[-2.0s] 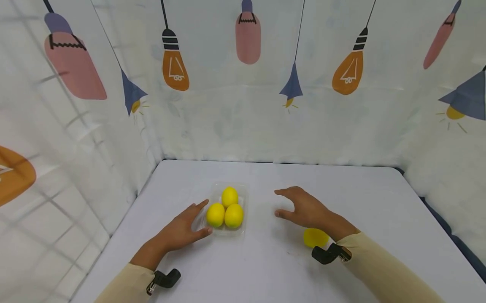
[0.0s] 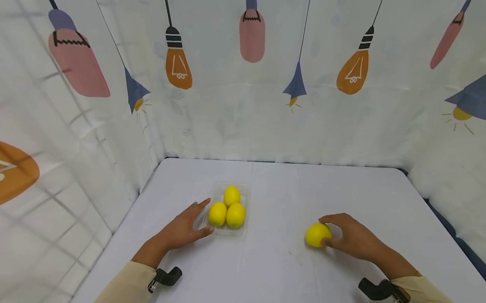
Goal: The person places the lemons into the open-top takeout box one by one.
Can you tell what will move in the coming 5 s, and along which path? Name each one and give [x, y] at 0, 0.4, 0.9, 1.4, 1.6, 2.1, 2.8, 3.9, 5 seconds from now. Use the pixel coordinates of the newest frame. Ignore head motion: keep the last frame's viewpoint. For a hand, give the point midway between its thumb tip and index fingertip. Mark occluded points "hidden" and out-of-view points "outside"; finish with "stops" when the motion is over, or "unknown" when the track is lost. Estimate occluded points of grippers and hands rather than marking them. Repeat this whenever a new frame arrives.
yellow lemon: [318, 235] [317, 231] [317, 230] [318, 230] [318, 230] [313, 219] [294, 202] [272, 194] [250, 189]
right hand: [314, 235] [315, 229] [308, 231] [309, 232] [309, 232] [305, 222] [286, 205] [263, 196] [240, 191]

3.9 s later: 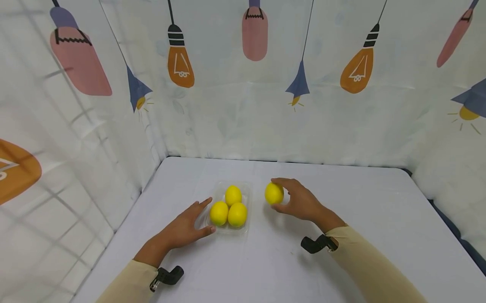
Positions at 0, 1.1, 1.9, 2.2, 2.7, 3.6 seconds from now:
yellow lemon: [274, 194] [252, 189] [242, 193] [241, 193] stops
right hand: [265, 196] [242, 191] [232, 192] [230, 192] [230, 193] [232, 196]

